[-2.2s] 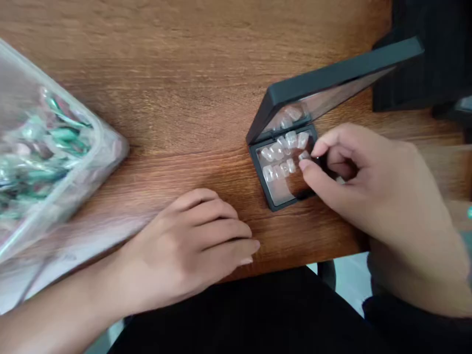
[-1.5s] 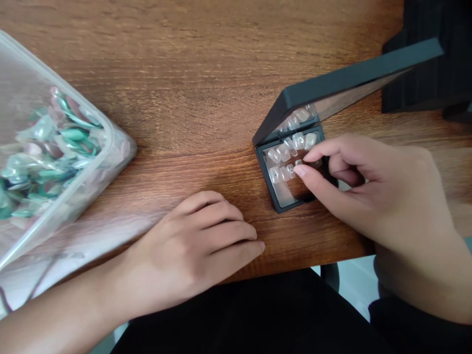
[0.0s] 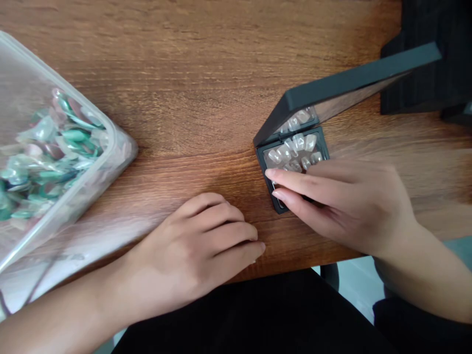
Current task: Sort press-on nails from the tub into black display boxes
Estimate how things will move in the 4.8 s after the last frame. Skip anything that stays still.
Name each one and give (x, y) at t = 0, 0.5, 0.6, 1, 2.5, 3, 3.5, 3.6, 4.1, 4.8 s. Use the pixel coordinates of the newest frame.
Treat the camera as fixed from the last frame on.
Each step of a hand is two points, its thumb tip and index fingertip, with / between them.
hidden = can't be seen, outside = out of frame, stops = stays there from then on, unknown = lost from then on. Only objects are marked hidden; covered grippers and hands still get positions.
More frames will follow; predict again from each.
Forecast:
wide pearly press-on nail: (316, 157) (316, 157) (316, 157) (316, 157) (316, 157) (316, 157) (316, 157) (316, 164) (316, 165) (322, 167)
right hand: (283, 190)/(273, 177) (306, 165)/(296, 144) (305, 164)/(291, 145) (309, 165)/(294, 149) unknown

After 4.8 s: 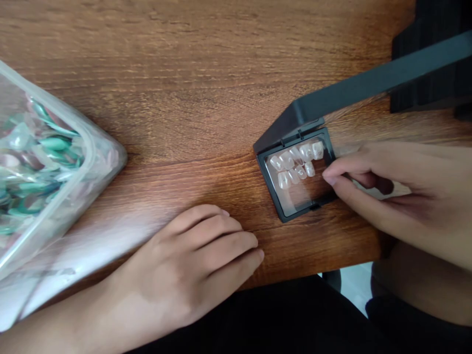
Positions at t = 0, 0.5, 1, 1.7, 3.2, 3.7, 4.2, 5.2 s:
black hinged display box: (305, 146) (305, 146) (305, 146) (305, 146) hidden (319, 152) stops
decorated pearly press-on nail: (301, 172) (301, 172) (301, 172) (301, 172) (301, 172) (301, 172) (301, 172) (315, 178)
left hand: (244, 267)/(263, 259) (240, 268)/(263, 258) (239, 271)/(262, 261) (240, 268)/(262, 259) (240, 265)/(261, 256) (235, 263)/(260, 256) (236, 264)/(262, 256) (237, 266)/(261, 257)
right hand: (343, 182)/(334, 184) (349, 180)/(344, 181) (334, 182)/(328, 179) (320, 179)/(338, 178) unknown

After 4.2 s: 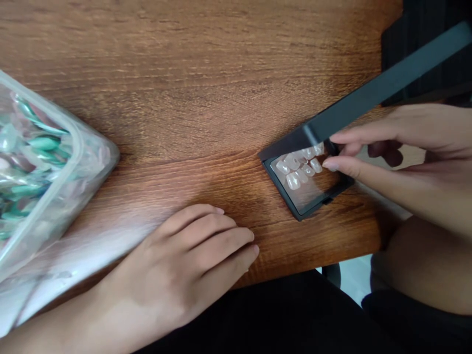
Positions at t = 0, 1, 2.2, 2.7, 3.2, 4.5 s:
wide pearly press-on nail: hidden hidden (327, 167) (327, 167) hidden (331, 157)
right hand: (333, 163)/(335, 147) (329, 183)/(316, 184) unknown

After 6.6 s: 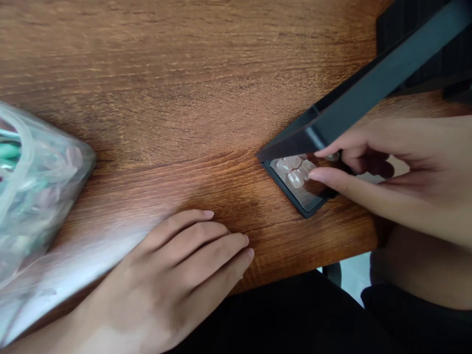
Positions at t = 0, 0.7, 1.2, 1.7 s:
right hand: (322, 173)/(332, 167) (324, 172)/(324, 166) (332, 171)/(315, 169) (324, 169)/(323, 169)

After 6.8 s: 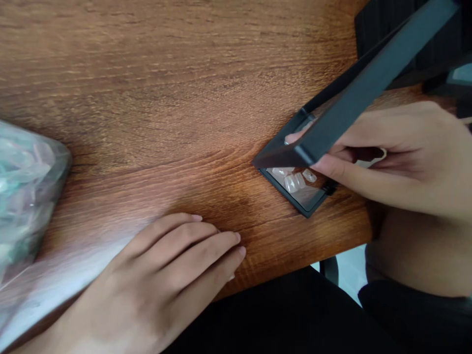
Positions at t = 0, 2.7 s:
right hand: (316, 163)/(315, 173) (330, 168)/(340, 156)

